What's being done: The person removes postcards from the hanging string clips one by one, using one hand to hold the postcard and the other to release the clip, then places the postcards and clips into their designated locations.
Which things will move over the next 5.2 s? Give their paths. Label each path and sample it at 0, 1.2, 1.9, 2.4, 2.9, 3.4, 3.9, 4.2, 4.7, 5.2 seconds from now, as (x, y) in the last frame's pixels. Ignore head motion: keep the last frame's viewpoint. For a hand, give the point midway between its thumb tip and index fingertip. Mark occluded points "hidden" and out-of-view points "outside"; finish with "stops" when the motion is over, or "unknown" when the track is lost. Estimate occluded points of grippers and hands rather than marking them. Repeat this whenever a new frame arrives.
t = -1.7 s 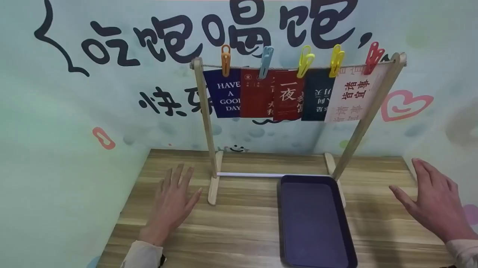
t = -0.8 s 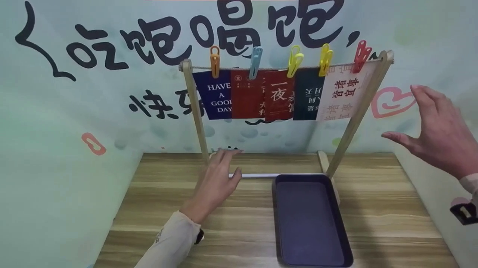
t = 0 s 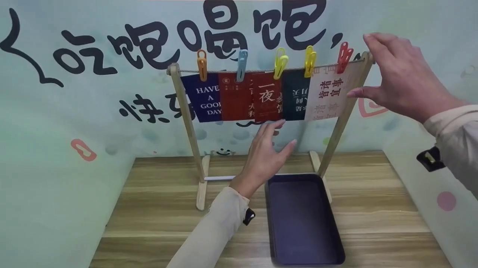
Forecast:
pale pink postcard with red characters: (329, 92) (331, 93) (333, 99) (329, 105) (313, 125) (287, 146) (260, 169) (250, 183) (241, 203) (236, 212)
red clothespin: (344, 57) (345, 57) (350, 61) (355, 53) (345, 73) (331, 106) (312, 143) (307, 156) (300, 175) (296, 188)
left hand: (289, 126) (310, 112) (311, 117) (306, 122) (293, 142) (271, 161) (248, 183) (239, 196) (232, 212) (229, 223)
right hand: (358, 63) (338, 52) (348, 56) (359, 44) (351, 66) (333, 101) (312, 135) (309, 150) (302, 167) (297, 181)

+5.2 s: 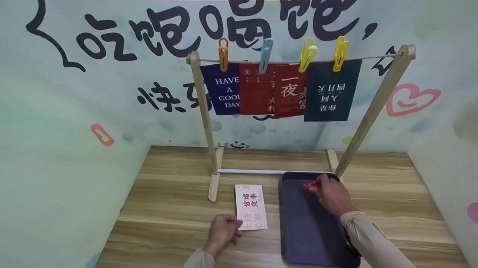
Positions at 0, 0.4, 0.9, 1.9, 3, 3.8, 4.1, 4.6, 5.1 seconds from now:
pale pink postcard with red characters: (251, 207) (251, 204) (250, 205) (270, 221) stops
dark green postcard: (331, 92) (331, 92) (331, 92) (331, 92) (331, 92) (331, 92) (335, 92) (336, 100) (334, 101)
left hand: (240, 216) (239, 214) (237, 214) (254, 186) (295, 119) (307, 103) (308, 106) (312, 114) (310, 117)
right hand: (312, 179) (309, 182) (312, 186) (325, 163) (345, 86) (341, 32) (340, 29) (340, 45) (343, 47)

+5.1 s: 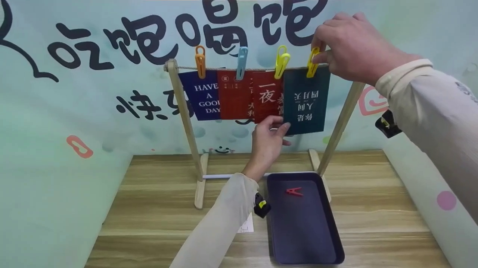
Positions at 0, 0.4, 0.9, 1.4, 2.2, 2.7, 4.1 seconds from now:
dark green postcard: (305, 100) (303, 102) (291, 127) (271, 151) (241, 179) (238, 202) (236, 215)
golden yellow clothespin: (314, 62) (314, 59) (319, 54) (309, 83) (299, 154) (299, 187) (297, 204)
left hand: (288, 118) (285, 119) (272, 140) (255, 163) (230, 189) (226, 210) (221, 221)
right hand: (314, 51) (316, 47) (325, 42) (315, 76) (303, 149) (300, 183) (302, 202)

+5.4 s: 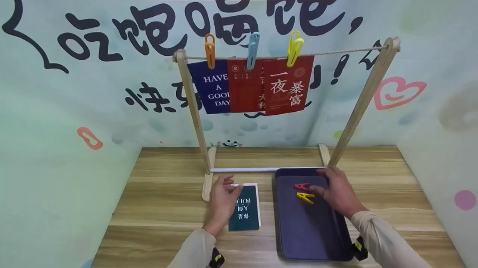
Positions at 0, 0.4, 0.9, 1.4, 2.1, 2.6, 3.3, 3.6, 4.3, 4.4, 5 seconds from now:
red postcard reading 一夜暴富: (288, 86) (288, 86) (288, 86) (288, 86) (287, 88) (289, 94) (290, 96) (290, 97) (287, 117) (285, 120) (274, 140)
lemon yellow clothespin: (294, 49) (294, 49) (294, 49) (294, 49) (293, 50) (292, 53) (293, 56) (296, 53) (306, 34) (308, 37) (309, 81)
left hand: (236, 175) (243, 155) (254, 125) (267, 107) (270, 99) (280, 110) (279, 112) (280, 114) (276, 131) (275, 135) (264, 153)
right hand: (313, 174) (319, 144) (317, 99) (306, 55) (292, 41) (294, 33) (292, 43) (294, 39) (310, 25) (312, 30) (316, 77)

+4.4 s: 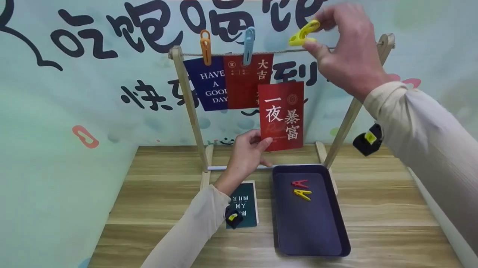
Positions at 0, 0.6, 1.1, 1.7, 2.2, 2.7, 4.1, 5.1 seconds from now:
red postcard reading 一夜暴富: (282, 117) (271, 138) (259, 160) (243, 181) (237, 199) (235, 209) stops
lemon yellow clothespin: (304, 34) (305, 78) (302, 121) (304, 153) (301, 181) (298, 199) (301, 203) (301, 204)
left hand: (272, 132) (261, 150) (249, 171) (234, 191) (228, 207) (226, 217) (225, 213) (220, 207)
right hand: (308, 27) (312, 75) (306, 117) (308, 151) (306, 176) (300, 193) (309, 198) (310, 194)

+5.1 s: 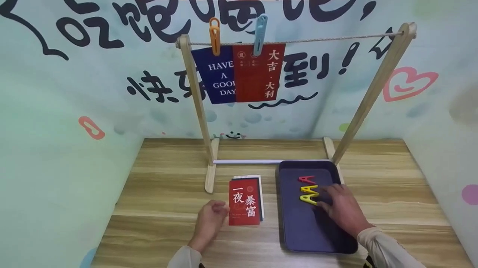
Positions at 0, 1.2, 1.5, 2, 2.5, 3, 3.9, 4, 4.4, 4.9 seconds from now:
red postcard reading 大吉大利: (258, 73) (258, 73) (258, 73) (258, 73) (258, 73) (258, 73) (260, 82) (260, 83) (261, 83) (257, 91)
light blue clothespin: (260, 35) (260, 35) (260, 35) (260, 35) (260, 35) (260, 35) (259, 42) (260, 43) (261, 35) (268, 24)
left hand: (226, 200) (227, 135) (233, 118) (237, 97) (235, 90) (239, 89) (240, 97) (240, 98) (241, 100) (242, 110)
right hand: (317, 190) (304, 114) (296, 94) (285, 59) (267, 27) (257, 16) (252, 30) (252, 31) (256, 21) (267, 8)

